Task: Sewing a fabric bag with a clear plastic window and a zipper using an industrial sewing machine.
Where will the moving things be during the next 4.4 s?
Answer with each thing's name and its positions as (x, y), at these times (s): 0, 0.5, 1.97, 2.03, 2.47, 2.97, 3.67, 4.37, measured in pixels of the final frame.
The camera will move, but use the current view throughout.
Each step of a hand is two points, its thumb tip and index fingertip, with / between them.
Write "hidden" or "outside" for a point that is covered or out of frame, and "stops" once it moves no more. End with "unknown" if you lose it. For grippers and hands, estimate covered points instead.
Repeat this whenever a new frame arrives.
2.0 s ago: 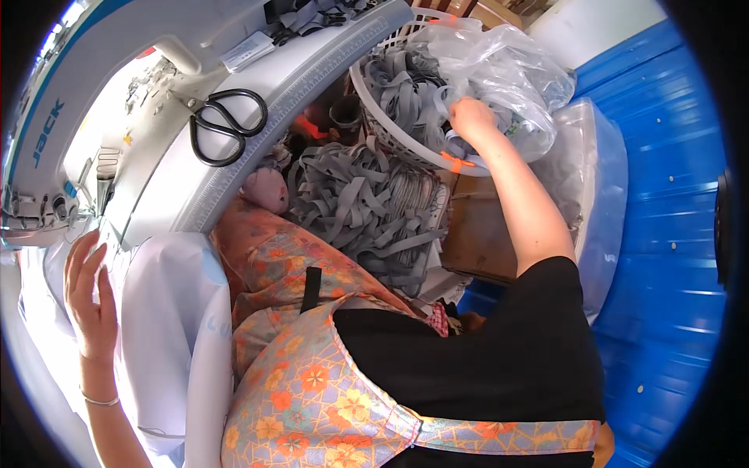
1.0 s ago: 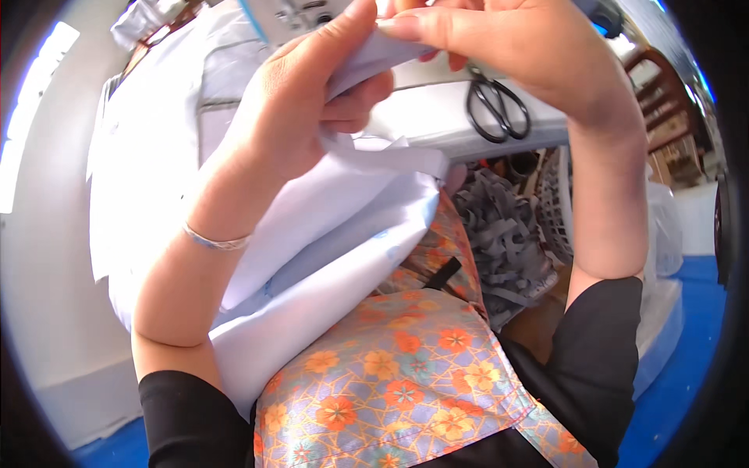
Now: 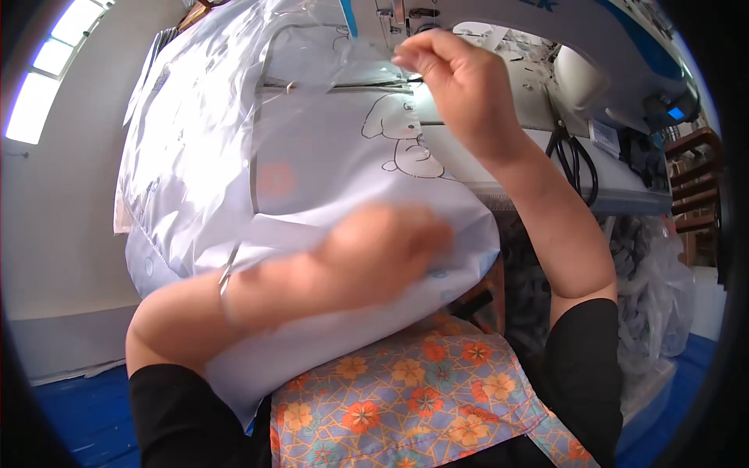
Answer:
white printed fabric bag with clear plastic window: (310, 187) (306, 209) (313, 212) (307, 216) (307, 217) (300, 200) (306, 215) (305, 216)
pale lavender ribbon strip: (291, 169) (290, 144) (336, 119) (328, 123) (327, 126) (203, 157) hidden hidden
left hand: (410, 239)/(434, 238) (340, 97)/(342, 91) (372, 87)/(380, 104) (366, 87)/(369, 92) (371, 97)/(368, 86) outside/(387, 447) (375, 123)/(387, 107) (366, 121)/(383, 93)
right hand: (403, 72)/(395, 67) (400, 182)/(396, 146) (405, 152)/(403, 144) (399, 129)/(396, 118) (395, 132)/(388, 114) (399, 142)/(391, 124) (421, 170)/(397, 150) (417, 112)/(411, 94)

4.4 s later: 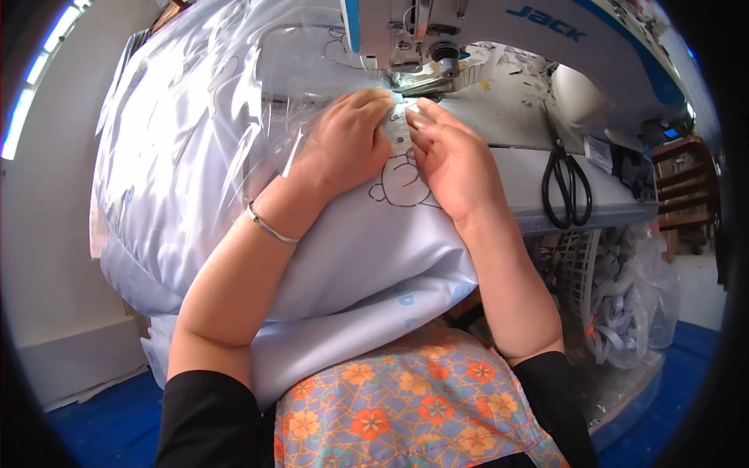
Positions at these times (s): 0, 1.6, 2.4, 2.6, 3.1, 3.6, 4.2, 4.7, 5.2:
white printed fabric bag with clear plastic window: (310, 222) (286, 223) (299, 208) (298, 207) (297, 206) (301, 211) (297, 199) (302, 187) (274, 187)
left hand: (373, 128)/(390, 100) (369, 128)/(383, 103) (374, 122)/(390, 102) (375, 140)/(389, 118) (347, 118)/(365, 98) (379, 145)/(384, 132) (384, 123)/(389, 114) (266, 193)/(240, 154) (243, 53)/(240, 45)
right hand: (426, 121)/(417, 103) (440, 76)/(437, 70) (421, 179)/(401, 168) (420, 172)/(404, 166) (418, 154)/(406, 145) (428, 165)/(413, 153) (426, 140)/(411, 130) (429, 125)/(419, 95) (353, 235)/(333, 224)

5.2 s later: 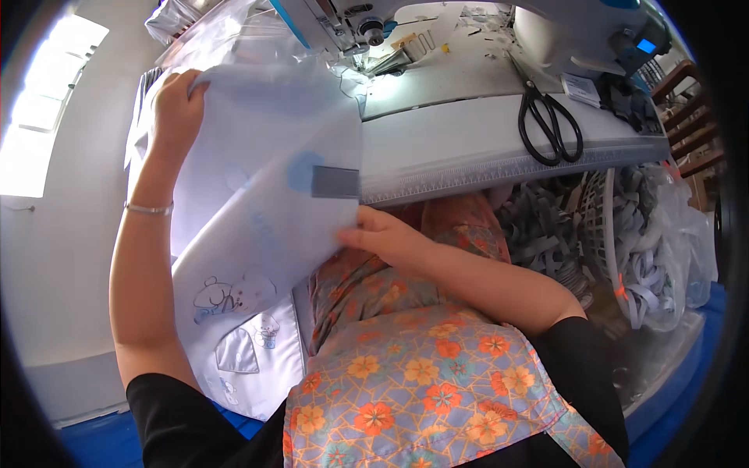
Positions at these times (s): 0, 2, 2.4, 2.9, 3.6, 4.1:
white printed fabric bag with clear plastic window: (258, 199) (311, 208) (308, 203) (309, 203) (300, 207) (302, 208)
left hand: (203, 83)/(200, 76) (333, 80)/(345, 66) (331, 76)/(339, 65) (342, 84)/(354, 73) (321, 74)/(331, 63) (343, 85)/(342, 80)
right hand: (339, 230)/(322, 222) (408, 102)/(383, 92) (393, 102)/(369, 88) (394, 102)/(369, 89) (378, 101)/(364, 83) (383, 106)/(369, 86)

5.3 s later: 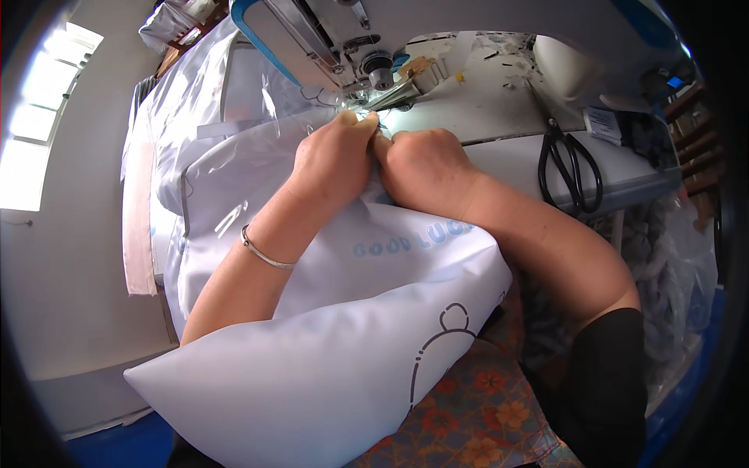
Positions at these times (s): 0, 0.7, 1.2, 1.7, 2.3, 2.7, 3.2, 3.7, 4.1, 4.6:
white printed fabric bag with clear plastic window: (316, 263) (310, 248) (310, 278) (291, 331) (221, 348) (195, 322) (248, 303) (279, 226) (246, 228) (235, 251)
left hand: (366, 140)/(371, 126) (365, 136)/(368, 137) (309, 257)/(334, 221) (269, 359)/(273, 324) (276, 354)/(287, 314) (225, 313)/(234, 256) (262, 262)/(261, 240) (227, 110)/(191, 93) (212, 62)/(186, 42) (264, 316)/(253, 320)
right hand: (387, 159)/(384, 151) (386, 159)/(385, 148) (374, 153)/(378, 147) (457, 222)/(445, 172) (400, 314)/(384, 254) (355, 309)/(344, 270) (374, 305)/(359, 265) (366, 299)/(350, 271) (344, 221)/(338, 173) (345, 215)/(340, 183)

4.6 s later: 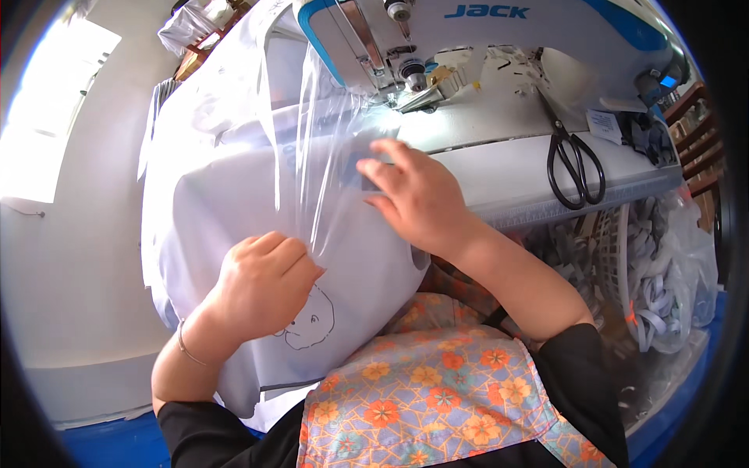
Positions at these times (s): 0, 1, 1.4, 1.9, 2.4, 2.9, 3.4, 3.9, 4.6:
white printed fabric bag with clear plastic window: (281, 216) (305, 245) (309, 244) (308, 245) (303, 230) (290, 228) (300, 229) (302, 230) (300, 239)
left hand: (302, 279)/(293, 280) (372, 132)/(380, 125) (377, 139)/(373, 133) (383, 135)/(379, 138) (383, 149)/(384, 137) (382, 157)/(381, 152) (314, 144)/(331, 113) (309, 131)/(329, 103) (346, 152)/(352, 139)
right hand: (379, 192)/(377, 162) (400, 262)/(394, 250) (433, 241)/(419, 218) (407, 167)/(395, 157) (414, 175)/(402, 163) (409, 179)/(395, 165) (415, 180)/(394, 159) (419, 206)/(393, 193) (419, 204)/(393, 194)

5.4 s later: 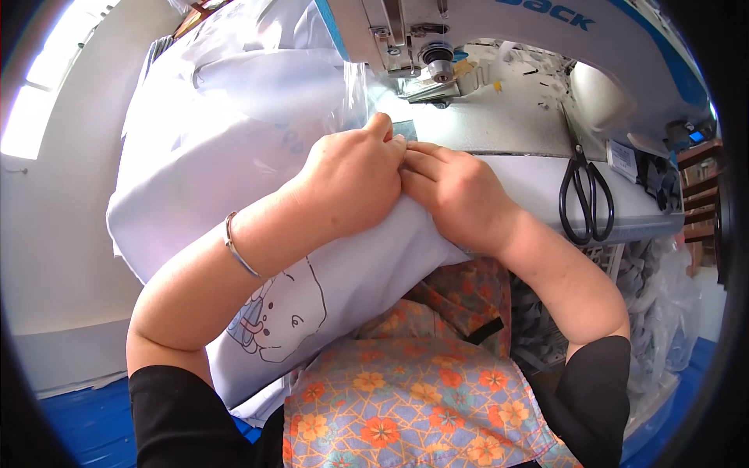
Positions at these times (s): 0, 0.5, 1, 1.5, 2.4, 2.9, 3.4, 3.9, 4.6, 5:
white printed fabric bag with clear plastic window: (269, 199) (287, 212) (301, 233) (335, 252) (373, 238) (371, 227) (346, 232) (343, 238) (342, 242) (347, 239)
left hand: (387, 164)/(395, 145) (383, 149)/(398, 119) (389, 143)/(409, 119) (384, 134)/(401, 113) (399, 134)/(411, 124) (394, 129)/(406, 119) (391, 139)/(401, 128) (396, 142)/(405, 131) (394, 140)/(397, 132) (400, 158)/(398, 147)
right hand: (418, 186)/(401, 169) (495, 226)/(487, 212) (450, 247)/(448, 234) (488, 271)/(478, 254) (531, 195)/(508, 183) (540, 233)/(516, 175) (523, 175)/(484, 153) (457, 129)/(446, 141) (426, 182)/(421, 172) (460, 190)/(431, 180)

